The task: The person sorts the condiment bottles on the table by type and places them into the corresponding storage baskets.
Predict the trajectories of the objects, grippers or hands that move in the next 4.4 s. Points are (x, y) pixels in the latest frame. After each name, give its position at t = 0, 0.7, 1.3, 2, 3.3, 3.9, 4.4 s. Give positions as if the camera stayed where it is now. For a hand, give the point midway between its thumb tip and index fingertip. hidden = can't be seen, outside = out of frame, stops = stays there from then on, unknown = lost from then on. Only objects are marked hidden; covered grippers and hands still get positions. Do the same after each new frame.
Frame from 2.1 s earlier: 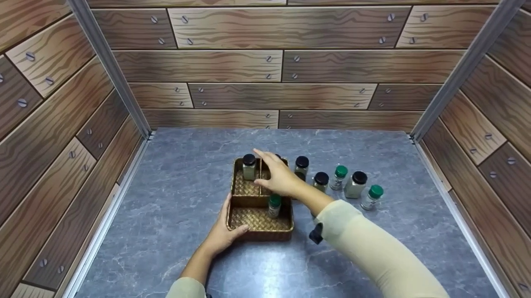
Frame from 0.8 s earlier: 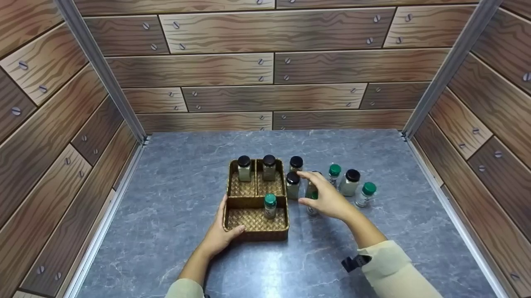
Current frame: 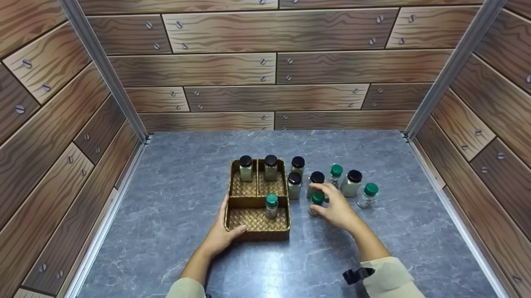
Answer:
small green-capped shaker bottle: (316, 204) (316, 204) (316, 204) (316, 207) (293, 206) (279, 215) (274, 217)
right hand: (317, 198) (320, 199) (320, 200) (320, 201) (299, 200) (283, 210) (277, 215)

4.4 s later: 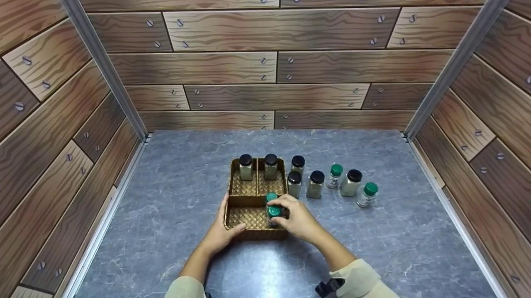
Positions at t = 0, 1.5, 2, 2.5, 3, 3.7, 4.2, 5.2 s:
right hand: (277, 214) (275, 217) (276, 217) (279, 216) (290, 210) (328, 195) (356, 185) (357, 176)

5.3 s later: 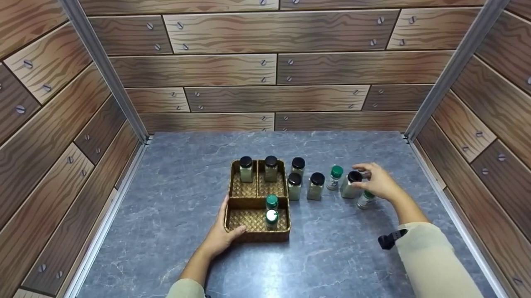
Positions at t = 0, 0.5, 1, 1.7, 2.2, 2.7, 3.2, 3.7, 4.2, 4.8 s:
black-capped jar of pale spice: (351, 185) (351, 185) (351, 185) (351, 184) (356, 179) (354, 174) (338, 169) (314, 167) (288, 167) (262, 168)
right hand: (357, 178) (356, 180) (355, 180) (355, 181) (361, 174) (358, 167) (343, 162) (320, 162) (294, 162) (268, 164)

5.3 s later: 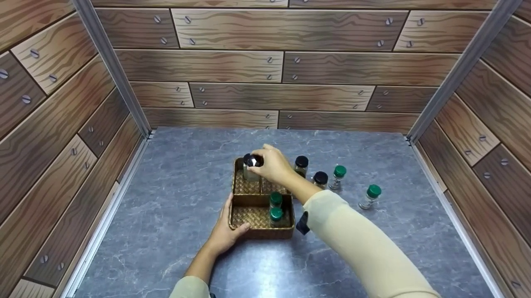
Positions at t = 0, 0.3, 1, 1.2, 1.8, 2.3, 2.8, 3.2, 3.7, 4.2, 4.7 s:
right hand: (258, 166) (255, 168) (253, 171) (253, 173) (252, 175) (253, 174) (253, 172) (257, 171) (277, 172) (303, 172) (320, 174)

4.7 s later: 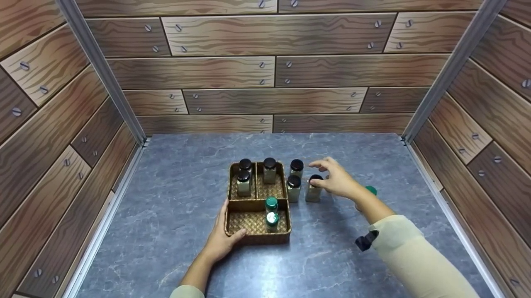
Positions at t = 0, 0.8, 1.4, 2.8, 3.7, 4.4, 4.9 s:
black-capped jar of brown spice: (314, 189) (314, 188) (314, 188) (315, 189) (313, 172) (284, 168) (273, 174)
right hand: (315, 177) (318, 184) (318, 183) (318, 184) (316, 165) (288, 164) (277, 170)

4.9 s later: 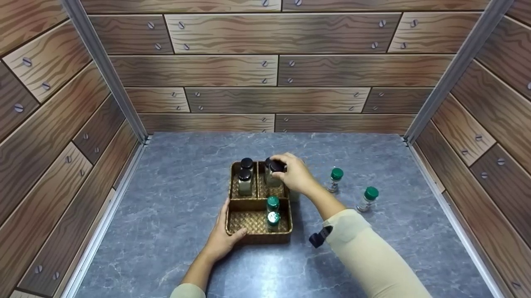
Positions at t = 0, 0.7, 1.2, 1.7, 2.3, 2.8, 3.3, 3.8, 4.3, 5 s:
right hand: (279, 170) (275, 174) (275, 177) (274, 177) (274, 177) (278, 175) (292, 173) (316, 177) (340, 181) (363, 190)

